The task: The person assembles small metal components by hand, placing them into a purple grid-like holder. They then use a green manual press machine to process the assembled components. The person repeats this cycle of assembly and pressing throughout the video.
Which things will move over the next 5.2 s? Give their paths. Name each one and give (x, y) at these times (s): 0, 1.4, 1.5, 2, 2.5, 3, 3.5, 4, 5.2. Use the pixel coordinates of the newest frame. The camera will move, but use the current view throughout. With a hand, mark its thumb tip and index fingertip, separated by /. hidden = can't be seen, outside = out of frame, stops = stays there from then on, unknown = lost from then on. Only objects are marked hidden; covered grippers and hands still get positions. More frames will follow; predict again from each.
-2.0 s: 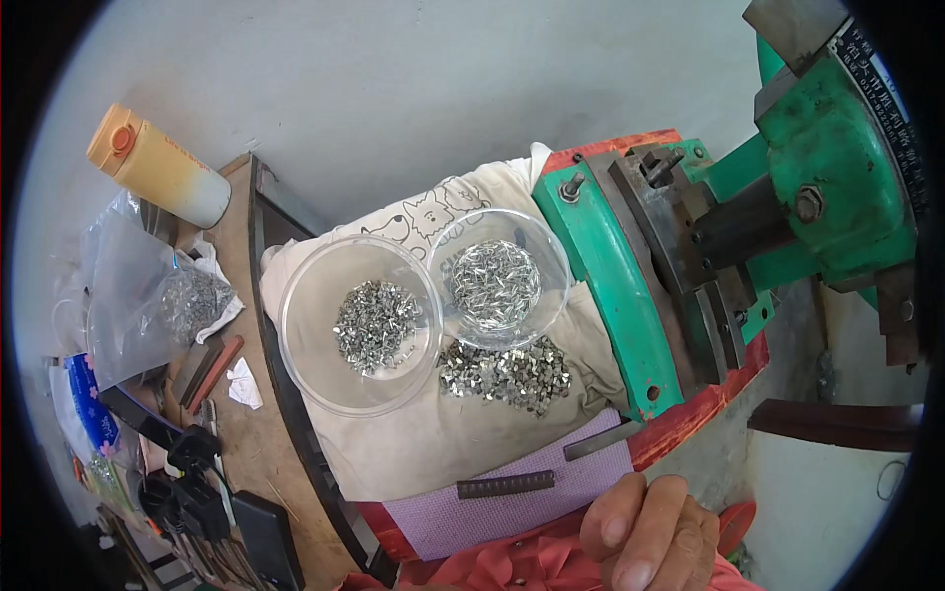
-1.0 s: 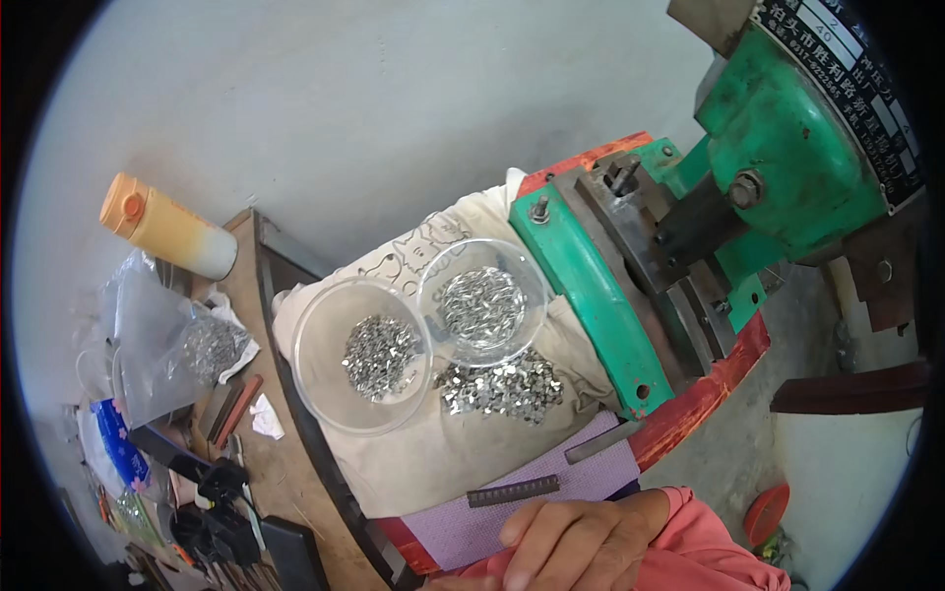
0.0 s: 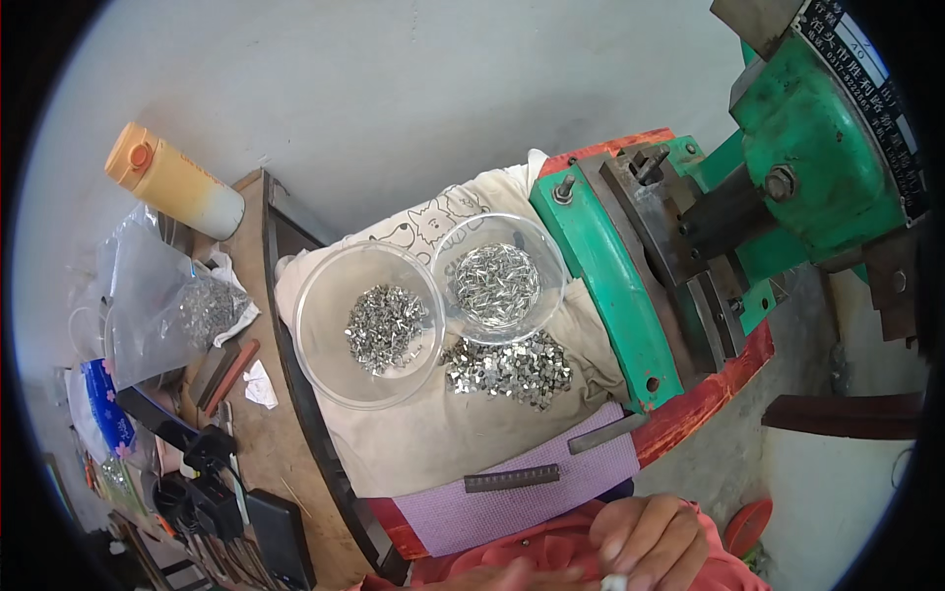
crumpled white tissue: (613, 584) (749, 315) (743, 246) hidden hidden hidden hidden hidden hidden
dark slotted metal holder bar: (512, 479) (512, 479) (512, 479) (512, 479) (512, 479) (512, 479) (512, 479) (512, 479) (492, 479)
left hand: outside/(537, 550) (561, 525)/(610, 480) (551, 518)/(594, 473) (436, 456)/(443, 439) (452, 438)/(463, 403) (437, 445)/(441, 421) (440, 426)/(442, 412) (431, 419)/(431, 414) (442, 471)/(437, 460)
right hand: outside/(644, 587) (750, 321)/(757, 312) (750, 271)/(760, 266) (790, 379)/(788, 366) (496, 421)/(474, 379) (514, 554)/(482, 544) (422, 575)/(395, 570) (413, 579)/(391, 575) (499, 493)/(492, 482)

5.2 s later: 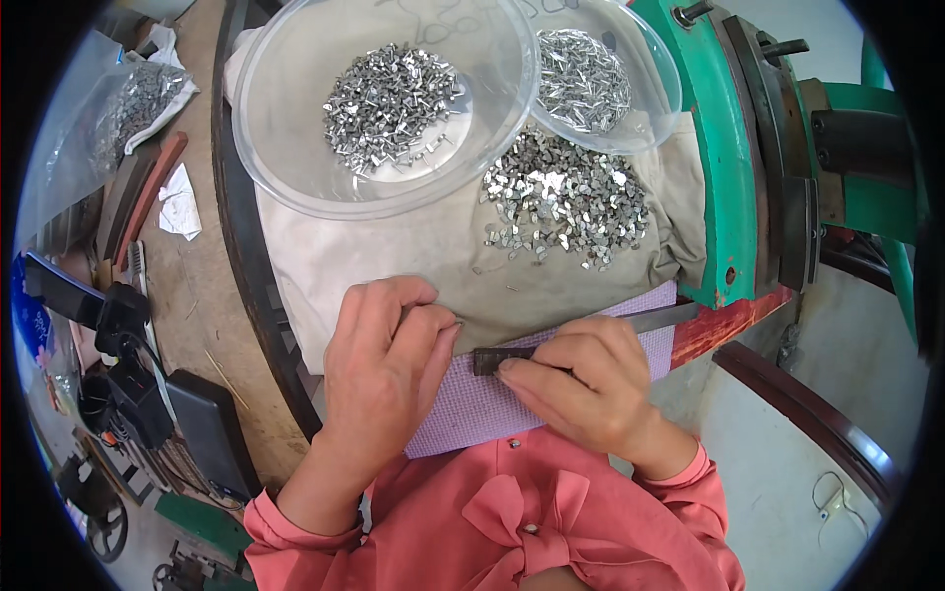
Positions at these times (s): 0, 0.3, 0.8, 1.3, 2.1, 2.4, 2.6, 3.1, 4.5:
left hand: (439, 335)/(439, 318) (436, 339)/(437, 319) (433, 351)/(436, 340) (437, 353)/(448, 340) (477, 377)/(479, 363) (486, 377)/(486, 358) (491, 373)/(491, 359) (492, 380)/(495, 358) (470, 384)/(469, 365)
right hand: (516, 378)/(518, 363) (519, 326)/(519, 302) (522, 335)/(527, 320) (549, 311)/(553, 293) (533, 367)/(541, 361) (556, 308)/(563, 294) (551, 280)/(560, 267) (553, 294)/(571, 287) (507, 381)/(518, 376)

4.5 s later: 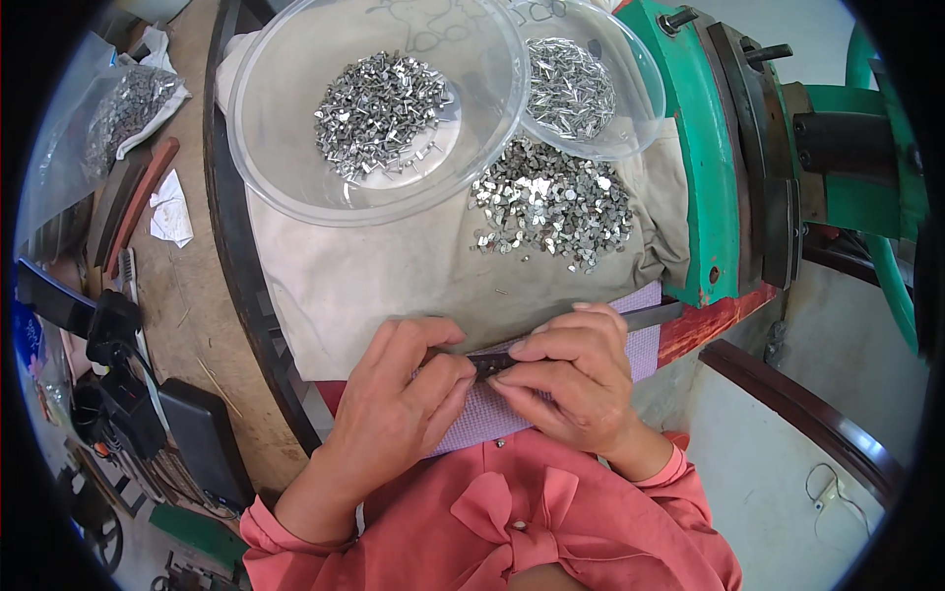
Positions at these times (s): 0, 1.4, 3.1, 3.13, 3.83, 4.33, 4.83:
dark slotted metal holder bar: (496, 363) (515, 367) (508, 364) (508, 364) (508, 364) (525, 361) (513, 365)
left hand: (461, 387)/(460, 368) (477, 390)/(478, 362) (443, 329)/(442, 315) (443, 329)/(442, 313) (456, 340)/(457, 327) (491, 366)/(497, 351) (451, 261)/(465, 246)
right hand: (497, 383)/(509, 378) (552, 352)/(554, 339) (524, 258)/(534, 245) (526, 258)/(537, 245) (557, 341)/(571, 334) (559, 304)/(565, 285) (552, 287)/(558, 274)

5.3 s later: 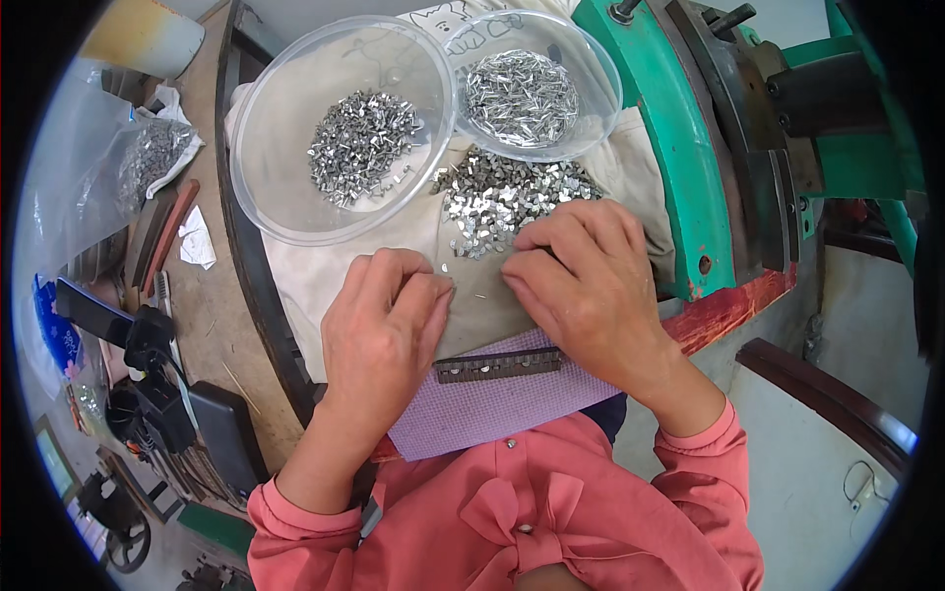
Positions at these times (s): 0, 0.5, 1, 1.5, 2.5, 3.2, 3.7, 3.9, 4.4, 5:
dark slotted metal holder bar: (499, 366) (513, 364) (509, 364) (515, 363) (522, 359) (491, 371) (491, 371) (524, 363) (530, 360) (518, 365)
left hand: (434, 297)/(434, 288) (480, 365)/(482, 356) (485, 383)/(482, 363) (499, 383)/(494, 357) (509, 380)/(510, 370) (434, 330)/(431, 313) (442, 327)/(442, 314) (496, 373)/(497, 365) (512, 378)/(514, 364) (494, 384)/(495, 372)
right hand: (532, 283)/(529, 271) (531, 287)/(533, 278) (525, 288)/(522, 280) (547, 377)/(549, 365) (544, 373)/(550, 363) (461, 280)/(460, 268) (472, 275)/(479, 265) (548, 325)/(564, 316) (553, 372)/(561, 360) (548, 377)/(544, 367)

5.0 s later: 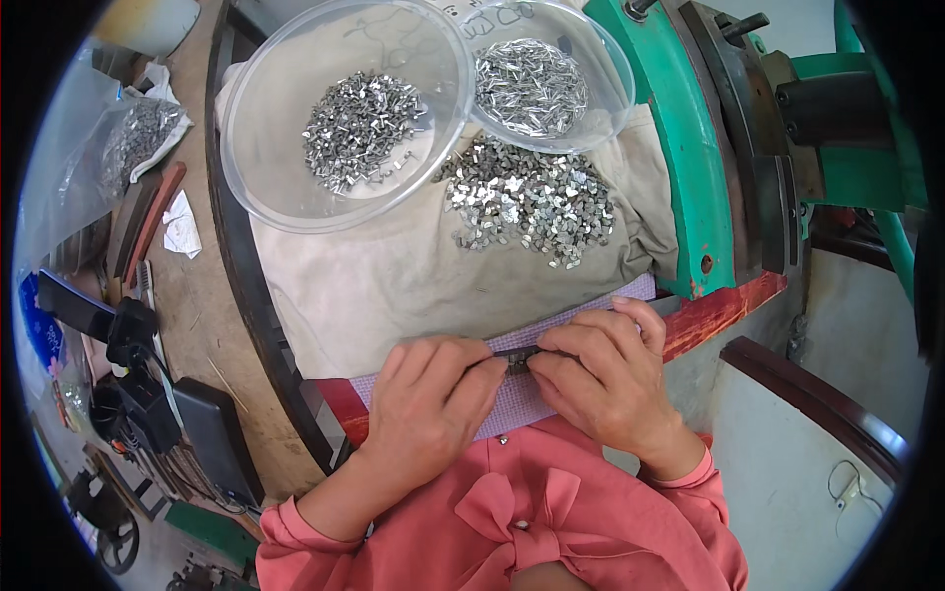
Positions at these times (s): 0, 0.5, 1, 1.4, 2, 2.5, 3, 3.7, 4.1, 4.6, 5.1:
dark slotted metal holder bar: (515, 361) (517, 360) (515, 360) (518, 359) (514, 359) (520, 355) (509, 357) (489, 362) (482, 366) (474, 369) (467, 369)
left hand: (490, 380)/(494, 368) (495, 377)/(494, 361) (495, 374)/(497, 368) (494, 374)/(495, 364) (498, 381)/(496, 361) (499, 376)/(499, 360) (481, 379)/(482, 359) (479, 381)/(473, 357) (459, 390)/(455, 366) (452, 395)/(447, 371) (441, 394)/(442, 375)
right hand: (545, 373)/(543, 363) (492, 298)/(497, 293) (549, 218)/(559, 212) (575, 245)/(578, 223) (552, 376)/(543, 356) (560, 365)/(556, 355) (553, 362)/(548, 354) (530, 376)/(518, 361) (525, 386)/(515, 368) (515, 378)/(504, 362) (499, 384)/(487, 371)

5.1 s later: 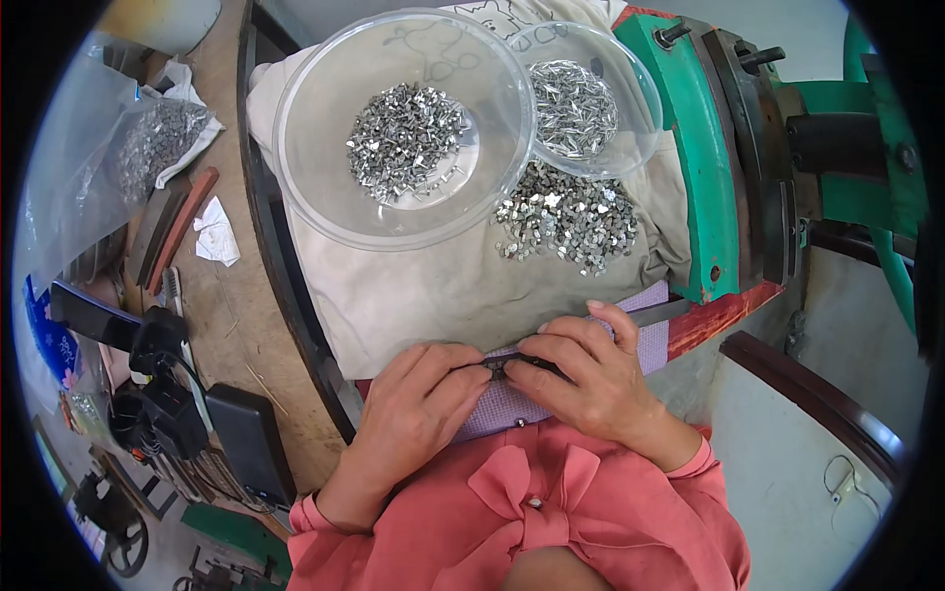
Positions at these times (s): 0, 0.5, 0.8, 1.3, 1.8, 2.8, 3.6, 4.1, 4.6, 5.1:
dark slotted metal holder bar: (501, 366) (520, 362) (514, 361) (520, 359) (531, 358) (512, 330) (515, 332) (507, 326) stops
left hand: (476, 390)/(480, 373) (477, 388)/(478, 368) (466, 379)/(464, 367) (486, 375)/(492, 365) (491, 381)/(494, 363) (456, 357)/(451, 330) (454, 361)/(450, 335) (454, 354)/(449, 331) (453, 343)/(448, 319) (447, 362)/(444, 335)
right hand: (530, 379)/(520, 369) (560, 377)/(569, 359) (556, 373)/(565, 362) (555, 380)/(537, 366) (560, 370)/(567, 340) (564, 334)/(570, 315) (544, 338)/(557, 302) (615, 199)/(623, 177) (524, 115)/(528, 103) (499, 112)/(502, 98)

